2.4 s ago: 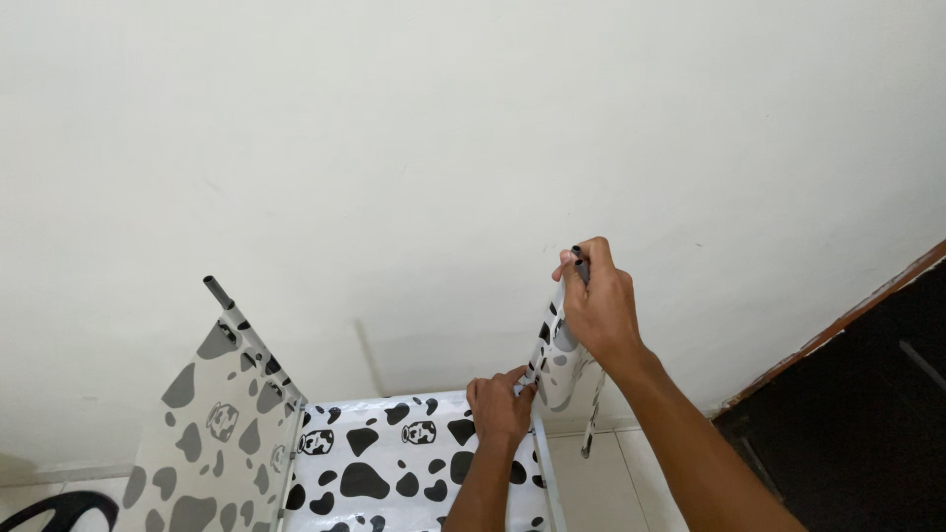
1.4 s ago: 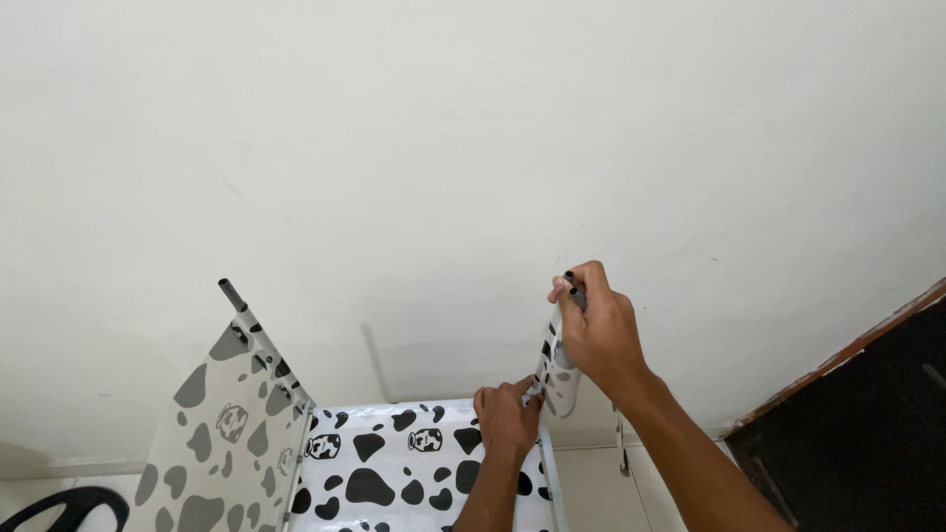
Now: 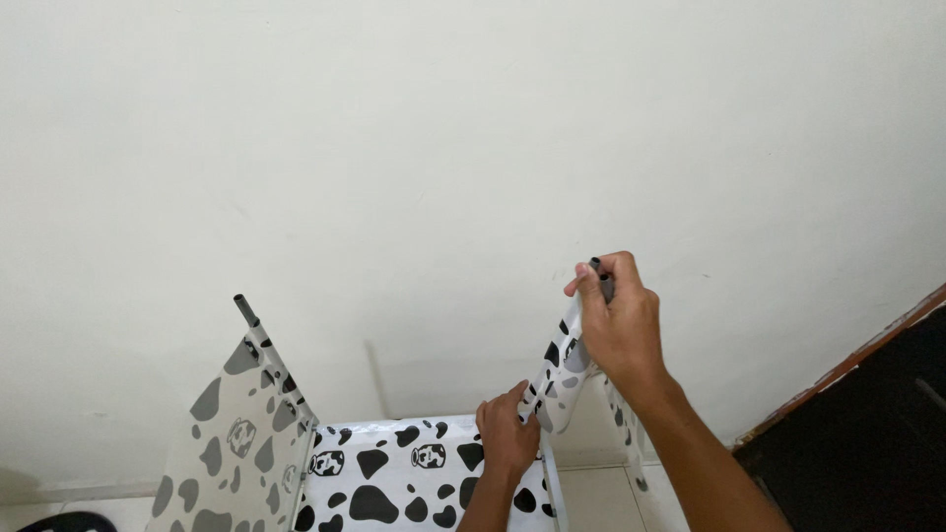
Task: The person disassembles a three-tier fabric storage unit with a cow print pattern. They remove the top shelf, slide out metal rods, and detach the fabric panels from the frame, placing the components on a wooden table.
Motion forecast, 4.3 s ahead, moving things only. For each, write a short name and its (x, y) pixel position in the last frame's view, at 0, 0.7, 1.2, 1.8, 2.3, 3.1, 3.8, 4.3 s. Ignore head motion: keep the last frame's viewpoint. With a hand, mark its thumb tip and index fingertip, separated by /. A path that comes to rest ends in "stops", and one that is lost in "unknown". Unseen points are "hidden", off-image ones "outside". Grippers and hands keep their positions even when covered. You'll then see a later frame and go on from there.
cow print fabric panel: (566, 372) (518, 454) outside outside outside hidden hidden hidden
gray metal rod: (559, 343) (491, 371) (475, 494) outside outside hidden hidden hidden
gray metal rod: (608, 290) (652, 351) outside outside hidden hidden hidden hidden
left hand: (533, 414)/(524, 383) (370, 428)/(395, 428) (323, 469)/(344, 460) outside outside unknown
right hand: (582, 265)/(587, 275) (617, 295)/(599, 318) (677, 503)/outside outside unknown

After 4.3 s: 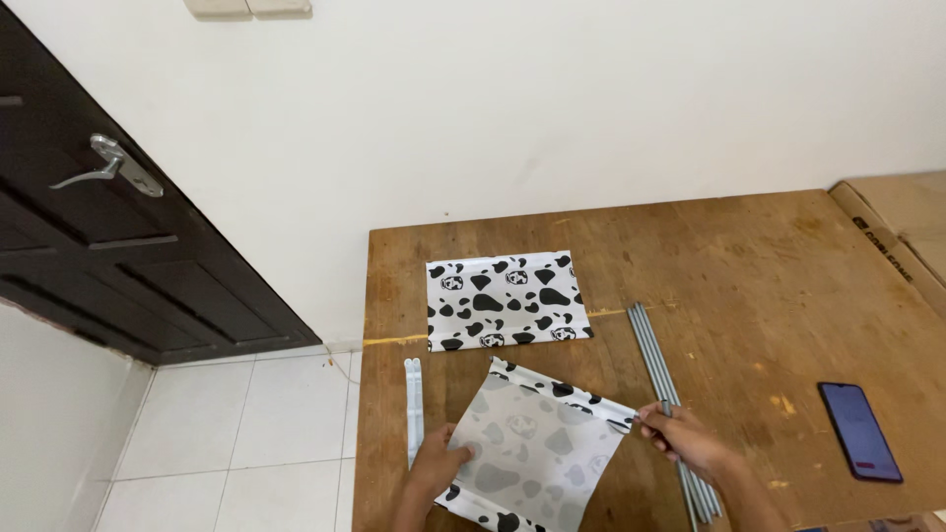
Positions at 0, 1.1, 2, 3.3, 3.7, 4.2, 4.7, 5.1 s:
cow print fabric panel: (534, 448) (537, 437) (535, 437) (546, 402) stops
gray metal rod: (573, 395) (600, 373) (676, 364) (567, 364) (521, 400) (571, 418) (564, 417) (549, 406)
gray metal rod: (683, 480) (726, 437) (772, 430) (675, 428) (635, 412) (585, 420) (572, 416) (556, 406)
left hand: (473, 449)/(470, 433) (475, 450)/(476, 446) (472, 454)/(475, 450) (526, 359)/(528, 352) (527, 338)/(538, 350) (582, 386)/(598, 403) (569, 385)/(588, 410) (543, 353)/(558, 372)
right hand: (645, 416)/(641, 423) (673, 375)/(671, 383) (734, 357)/(731, 372) (660, 334)/(658, 354) (622, 310)/(609, 335) (576, 317)/(567, 338) (568, 340)/(548, 360) (560, 354)/(546, 377)

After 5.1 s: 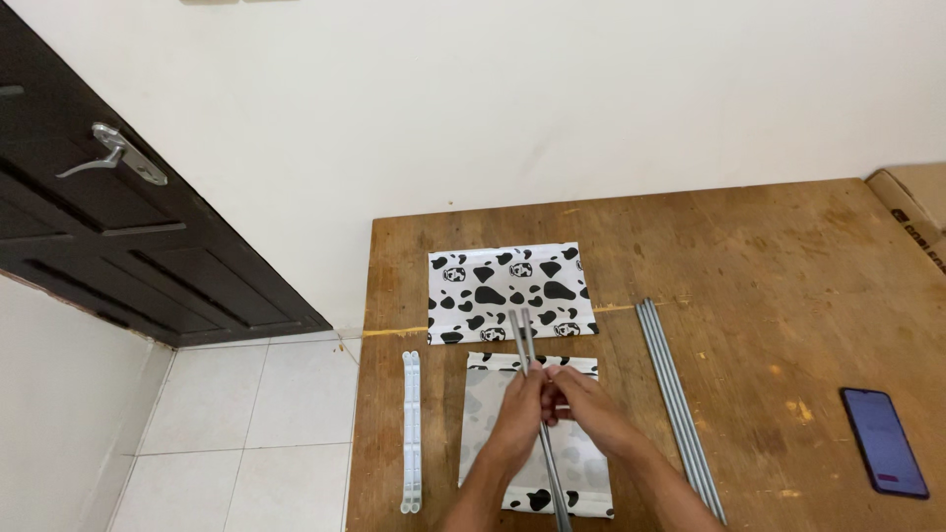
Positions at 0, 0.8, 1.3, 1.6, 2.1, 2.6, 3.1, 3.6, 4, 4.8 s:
gray metal rod: (538, 423) (537, 407) (616, 402) (628, 403) (635, 385) (588, 386) (560, 386) (606, 335) (607, 324) (642, 296)
gray metal rod: (545, 423) (543, 406) (621, 402) (633, 403) (640, 385) (594, 385) (563, 380) (605, 330) (606, 318) (642, 292)
left hand: (535, 365)/(551, 386) (525, 352)/(537, 368) (547, 377)/(552, 394) (537, 413)/(539, 428) (540, 430)/(542, 436) (552, 412)/(547, 413) (535, 368)/(536, 372) (549, 336)/(547, 335) (556, 333)/(554, 335) (523, 448)/(515, 454)
right hand: (554, 368)/(538, 391) (552, 448)/(551, 464) (618, 442)/(612, 452) (632, 436)/(628, 448) (643, 424)/(649, 430) (613, 426)/(611, 436) (606, 417)/(605, 406) (611, 348)/(601, 356) (615, 329)/(609, 337) (643, 291)/(638, 299)

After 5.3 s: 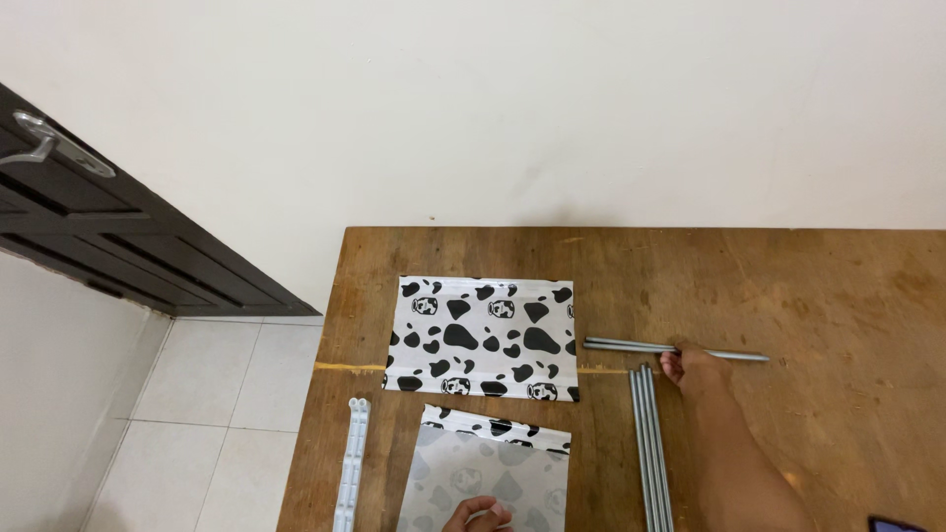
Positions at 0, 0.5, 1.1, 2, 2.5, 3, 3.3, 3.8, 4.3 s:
cow print fabric panel: (488, 479) (488, 479) (488, 479) (488, 479) (501, 478) (505, 479) (506, 468) (525, 431) (560, 371)
gray metal rod: (676, 352) (664, 354) (690, 356) (692, 365) (627, 419) stops
gray metal rod: (676, 347) (665, 346) (690, 348) (692, 359) (626, 413) stops
left hand: (498, 505)/(493, 501) (498, 503)/(491, 501) (500, 506)/(493, 499) (494, 499)/(488, 493) (469, 513)/(461, 501) (462, 513)/(454, 509) (464, 501)/(458, 499) (463, 482)/(457, 484) (484, 429)/(473, 428)
right hand: (678, 339)/(673, 349) (674, 343)/(677, 363) (617, 355)/(620, 335) (630, 357)/(627, 330) (563, 428)/(567, 398) (577, 434)/(572, 426) (580, 418)/(577, 412) (582, 370)/(579, 362) (611, 311)/(610, 304)

